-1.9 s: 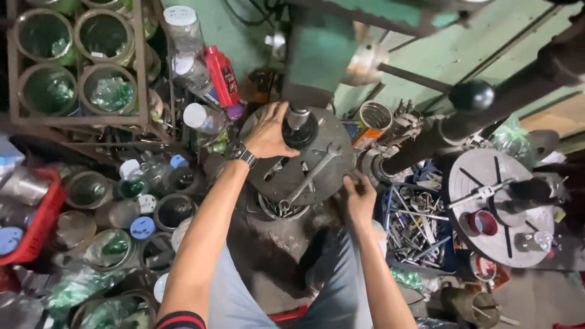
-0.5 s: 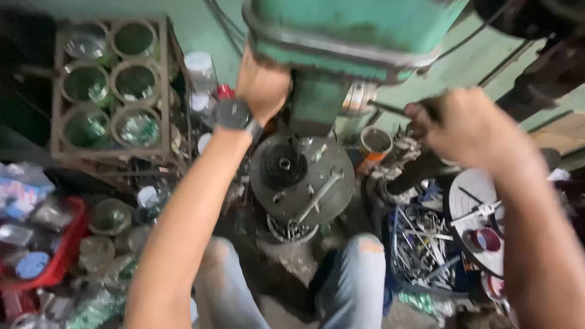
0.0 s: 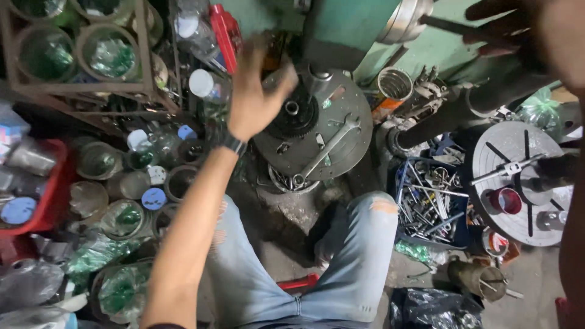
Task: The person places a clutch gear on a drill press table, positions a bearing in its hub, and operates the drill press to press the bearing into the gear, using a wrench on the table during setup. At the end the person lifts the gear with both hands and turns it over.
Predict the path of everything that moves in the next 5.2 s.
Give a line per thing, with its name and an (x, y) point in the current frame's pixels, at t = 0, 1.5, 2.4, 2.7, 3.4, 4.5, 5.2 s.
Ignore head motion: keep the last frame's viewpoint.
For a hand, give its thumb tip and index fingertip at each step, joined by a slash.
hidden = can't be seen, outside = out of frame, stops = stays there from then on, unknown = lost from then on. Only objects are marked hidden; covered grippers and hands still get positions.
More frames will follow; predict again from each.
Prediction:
drill press feed handle with black knob: (471, 32) (445, 86) (451, 83) (444, 83) (438, 81) (445, 81) (434, 82)
left hand: (290, 75)/(266, 42) (307, 144)/(281, 85) stops
right hand: (486, 6)/(471, 25) (416, 101)/(399, 96) (414, 103)/(400, 101) (413, 103)/(400, 100) (400, 96)/(387, 94) (410, 102)/(397, 99) (404, 102)/(387, 95)

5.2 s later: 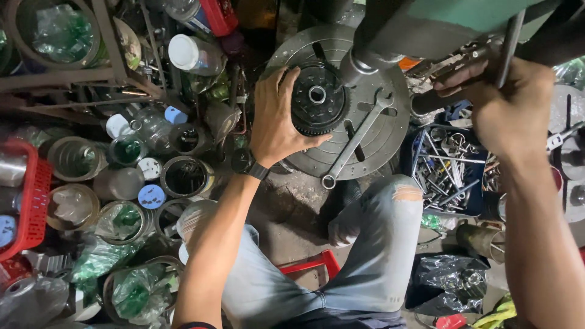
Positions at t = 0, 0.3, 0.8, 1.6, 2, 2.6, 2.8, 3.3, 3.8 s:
drill press feed handle with black knob: (509, 51) (507, 47) (495, 50) (498, 47) (495, 49) (506, 51) (493, 51) (496, 50) (508, 52)

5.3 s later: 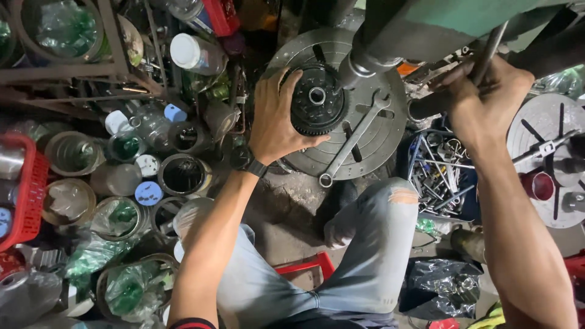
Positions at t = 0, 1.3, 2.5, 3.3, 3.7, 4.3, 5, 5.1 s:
black round clutch gear: (316, 100) (315, 98) (312, 97) (315, 97) (315, 97) (288, 106) (293, 106) (311, 106)
silver combination wrench: (354, 138) (354, 138) (354, 138) (354, 138) (366, 137) (424, 161) (402, 109) (390, 95)
drill press feed handle with black knob: (488, 53) (484, 49) (478, 46) outside outside stops
left hand: (327, 137)/(297, 71) (324, 136)/(296, 67) (323, 135)/(292, 66) (325, 135)/(291, 64) (327, 133)/(291, 65) (301, 142)/(266, 73) (321, 144)/(267, 86) (333, 142)/(275, 86)
right hand: (468, 88)/(452, 84) (469, 76)/(453, 74) (468, 80)/(447, 73) (512, 130)/(516, 115) (331, 191)/(331, 174) (412, 186)/(404, 186) (409, 134)/(414, 122) (396, 126)/(406, 112)

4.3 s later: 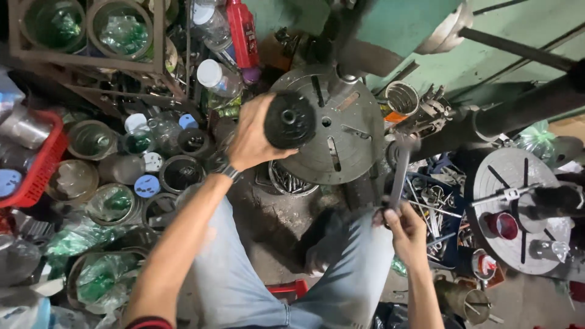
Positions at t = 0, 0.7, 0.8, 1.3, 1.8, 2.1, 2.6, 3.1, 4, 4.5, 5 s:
black round clutch gear: (289, 120) (293, 121) (307, 122) stops
silver combination wrench: (398, 181) (379, 134) (369, 121) (357, 124) stops
drill press feed handle with black knob: (521, 50) (521, 50) (521, 50) (521, 50) (508, 68) (456, 91) (440, 90) (437, 91) stops
left hand: (295, 151)/(275, 92) (313, 156)/(274, 101) (323, 155)/(280, 101) (319, 152)/(287, 91) (320, 157)/(298, 90) (320, 154)/(300, 91) (319, 153)/(300, 96) stops
right hand: (389, 208)/(384, 208) (388, 161)/(393, 151) (378, 153)/(386, 142) (507, 129)/(496, 131) (506, 118)/(497, 111) (435, 124)/(423, 115) (430, 117)/(419, 114) (429, 118)/(415, 116) (431, 118)/(415, 115) (427, 119)/(415, 114) (425, 118)/(412, 111)

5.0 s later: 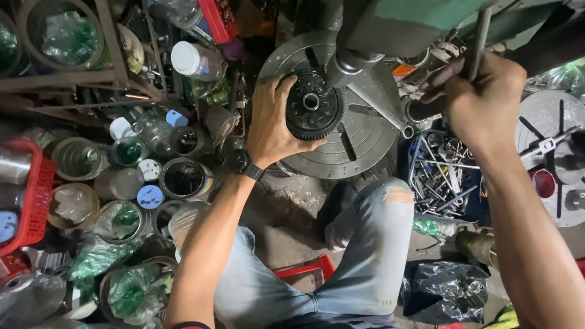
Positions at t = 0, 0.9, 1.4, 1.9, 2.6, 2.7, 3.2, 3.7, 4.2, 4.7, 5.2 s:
drill press feed handle with black knob: (478, 46) (469, 46) (468, 46) (462, 46) (460, 45) (460, 45) (459, 45) (457, 45) (456, 46) (456, 46) (530, 17)
right hand: (459, 83)/(442, 77) (460, 83)/(437, 77) (460, 82)/(438, 75) (455, 77)/(436, 73) (447, 68)/(434, 69) (447, 67)/(435, 69) (446, 69)/(435, 67) (445, 72)/(430, 68) (444, 68)/(431, 67) (444, 66)/(432, 67) (544, 95)/(568, 44)

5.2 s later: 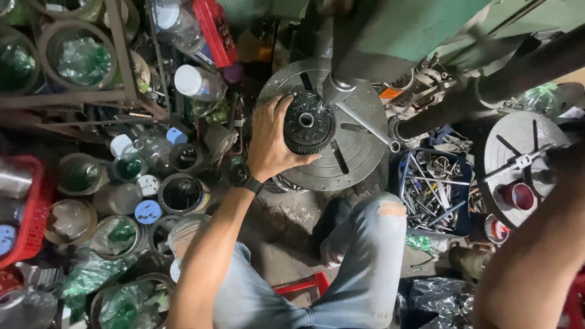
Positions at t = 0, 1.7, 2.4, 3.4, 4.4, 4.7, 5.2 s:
drill press feed handle with black knob: (498, 50) (534, 19) hidden (465, 82) (459, 81) (461, 80) (456, 80)
left hand: (319, 155)/(289, 95) (306, 156)/(276, 91) (319, 160)/(288, 91) (322, 159)/(293, 97) stops
right hand: (515, 116)/(532, 74) (491, 99)/(504, 90) unknown

